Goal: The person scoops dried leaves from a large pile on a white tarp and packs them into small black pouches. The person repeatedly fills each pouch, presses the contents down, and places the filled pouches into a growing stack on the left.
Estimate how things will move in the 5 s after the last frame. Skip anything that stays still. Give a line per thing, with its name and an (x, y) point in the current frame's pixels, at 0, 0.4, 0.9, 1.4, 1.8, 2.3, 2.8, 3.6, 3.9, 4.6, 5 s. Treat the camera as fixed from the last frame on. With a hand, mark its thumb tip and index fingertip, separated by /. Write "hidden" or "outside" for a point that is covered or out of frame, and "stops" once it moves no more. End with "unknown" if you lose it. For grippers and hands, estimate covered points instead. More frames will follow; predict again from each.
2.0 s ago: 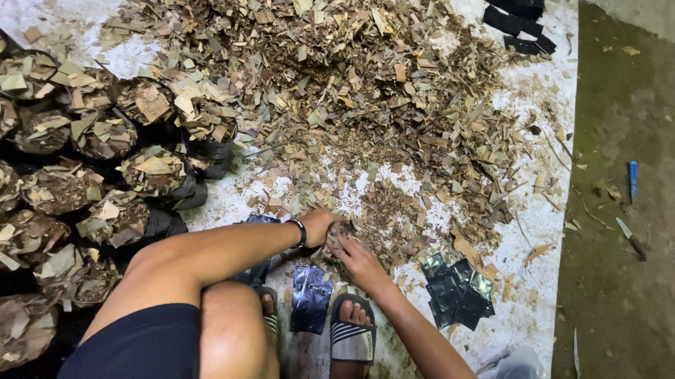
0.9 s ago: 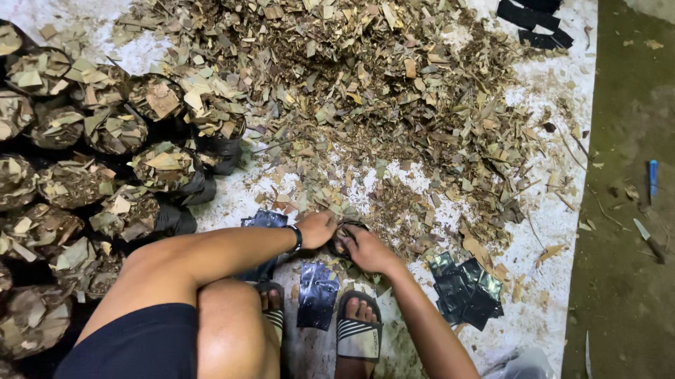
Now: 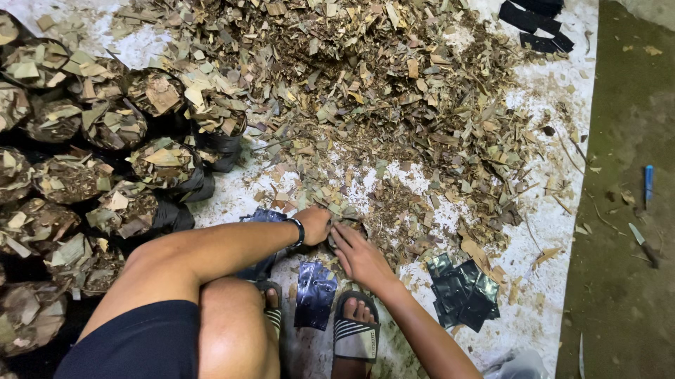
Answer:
handful of dried leaves: hidden hidden hidden hidden hidden hidden hidden (449, 144) (395, 194) (377, 208) (395, 207)
left hand: (328, 227)/(324, 225) (327, 232)/(325, 229) (335, 229)/(334, 227) (336, 223)/(328, 217) (333, 231)/(331, 225) (332, 224)/(332, 225) (325, 226)/(327, 217) (333, 232)/(350, 217) (337, 236)/(356, 216) (326, 234)/(350, 217) (333, 236)/(348, 208)
right hand: (338, 253)/(335, 230) (338, 239)/(338, 220) (337, 269)/(336, 238) (354, 255)/(347, 222) (357, 249)/(348, 224) (348, 256)/(338, 228) (344, 261)/(335, 234) (431, 164)/(440, 146) (406, 204)/(407, 185) (381, 238)/(370, 204) (391, 222)/(394, 205)

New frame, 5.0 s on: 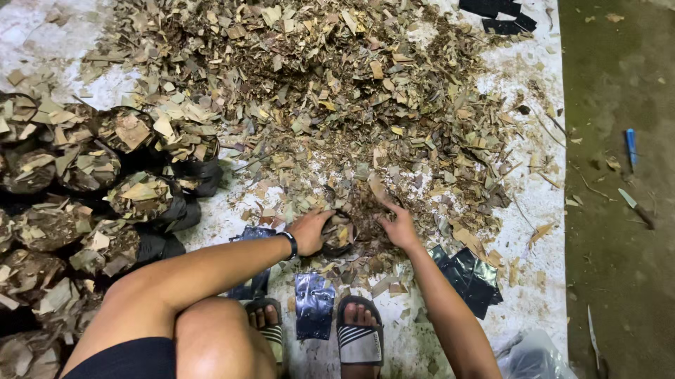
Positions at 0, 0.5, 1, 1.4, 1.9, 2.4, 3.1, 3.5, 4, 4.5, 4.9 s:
handful of dried leaves: (380, 202) (341, 215) (341, 230) hidden hidden hidden hidden hidden hidden hidden hidden
left hand: (321, 240)/(333, 210) (325, 238)/(324, 229) (326, 242)/(335, 220) (321, 235)/(341, 213) (316, 234)/(312, 226) (316, 233)/(314, 233) (324, 233)/(319, 229) (323, 229)/(320, 227) (321, 214)/(311, 205) (321, 230)/(312, 224) (323, 228)/(314, 230)
right hand: (378, 218)/(378, 200) (346, 251)/(335, 224) (346, 262)/(341, 243) (333, 268)/(344, 253) (337, 274)/(339, 241) (326, 270)/(339, 246) (347, 240)/(342, 217) (332, 270)/(332, 232) (350, 257)/(336, 231) (339, 232)/(340, 217) (330, 261)/(325, 243)

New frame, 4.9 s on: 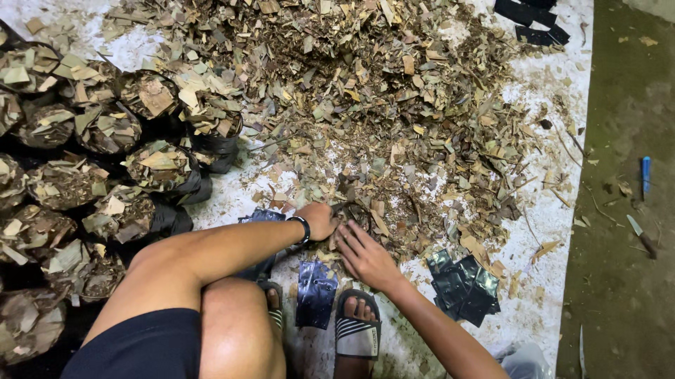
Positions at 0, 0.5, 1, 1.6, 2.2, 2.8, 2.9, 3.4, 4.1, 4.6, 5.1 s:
small black plastic pouch: (349, 222) (349, 220) (344, 239) (342, 243) (342, 241) (346, 235) (344, 236) (344, 234) (345, 233) (346, 222) (340, 228)
left hand: (336, 222)/(326, 222) (330, 222)/(322, 219) (335, 230)/(325, 225) (335, 225)/(338, 221) (332, 225)/(339, 219) (335, 234)/(325, 232) (334, 232)/(327, 230) (330, 238)/(321, 234) (335, 226)/(331, 227) (335, 224)/(323, 228) (328, 224)/(319, 220)
right hand: (343, 255)/(340, 237) (337, 250)/(340, 227) (344, 264)/(336, 237) (347, 225)/(349, 217) (340, 255)/(336, 233) (350, 237)/(353, 222) (346, 239)/(351, 225) (348, 256)/(336, 229) (332, 264)/(340, 239) (359, 229)/(356, 215) (348, 237)/(339, 217)

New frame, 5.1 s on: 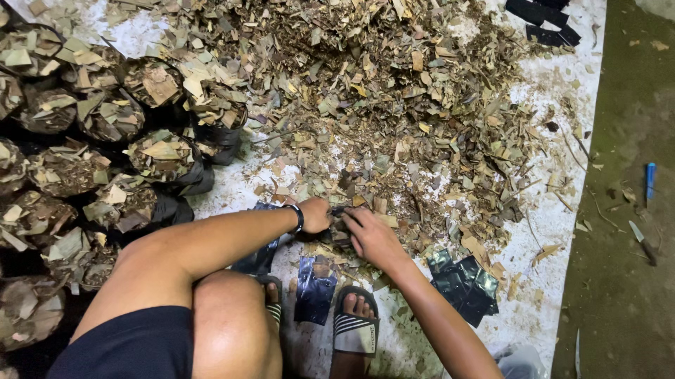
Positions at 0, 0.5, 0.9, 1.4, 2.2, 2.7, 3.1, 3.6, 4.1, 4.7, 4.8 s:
left hand: (332, 220)/(323, 216) (333, 212)/(330, 210) (334, 215)/(332, 213) (332, 235)/(318, 229) (341, 224)/(342, 208) (340, 217)/(350, 209) (344, 215)/(354, 208) (344, 210)/(344, 209) (344, 211)/(343, 209) (331, 229)/(320, 222) (333, 225)/(320, 223)
right hand: (353, 236)/(344, 215) (337, 249)/(333, 222) (325, 257)/(339, 227) (372, 222)/(373, 176) (391, 220)/(398, 205) (351, 244)/(346, 220) (353, 248)/(363, 223) (327, 263)/(345, 229) (341, 255)/(345, 226) (347, 248)/(354, 223) (352, 252)/(353, 229)

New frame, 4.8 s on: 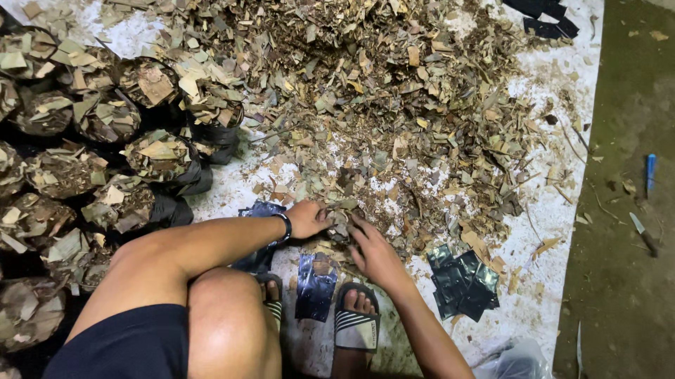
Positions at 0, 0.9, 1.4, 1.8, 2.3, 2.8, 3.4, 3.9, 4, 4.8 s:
small black plastic pouch: (341, 224) (343, 222) (343, 220) (346, 223) (348, 219) (340, 224) (341, 219) (263, 206) (251, 212) (201, 229)
left hand: (331, 224)/(318, 222) (328, 219)/(317, 218) (329, 208)/(328, 205) (333, 210)/(326, 205) (334, 201)/(336, 201) (323, 207)/(330, 199) (329, 245)/(317, 204) (263, 251)/(218, 211) (245, 258)/(205, 223) (224, 314)/(221, 298)
right hand: (350, 249)/(350, 227) (349, 250)/(340, 232) (339, 218)/(340, 201) (382, 199)/(389, 188) (334, 246)/(337, 213) (338, 246)/(331, 221) (353, 246)/(361, 214) (269, 243)/(263, 175) (257, 246)/(253, 184) (204, 256)/(203, 215)

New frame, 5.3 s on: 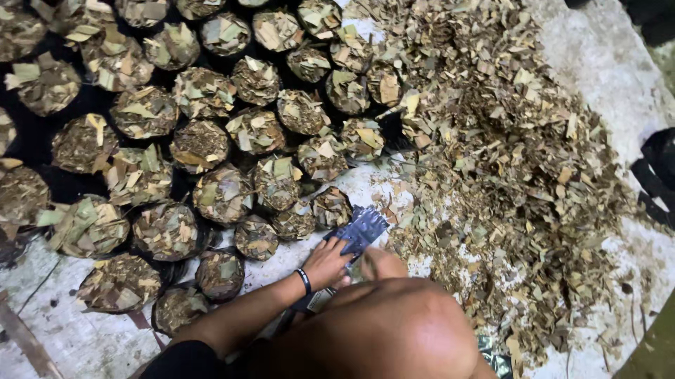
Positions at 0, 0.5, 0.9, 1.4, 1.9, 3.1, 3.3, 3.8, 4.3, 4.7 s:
flat black plastic pouch: hidden hidden (388, 310) (525, 319) (556, 323) (523, 318) (529, 318) (530, 316) (523, 316) (537, 315)
left hand: (344, 280)/(350, 259) (360, 299)/(371, 287) (380, 325)/(389, 315) (512, 316)/(517, 309) (541, 301)/(546, 296) (516, 313)/(518, 309) (516, 314)/(516, 303) (520, 300)/(529, 295) (517, 296)/(539, 301) (512, 297)/(519, 296)
right hand: (361, 259)/(366, 246) (363, 330)/(363, 321) (391, 329)/(390, 325) (565, 330)/(555, 327) (578, 350)/(575, 347) (529, 326)/(530, 329) (533, 328)/(543, 328) (531, 333)/(541, 328) (526, 330)/(540, 324) (516, 328)/(537, 317)

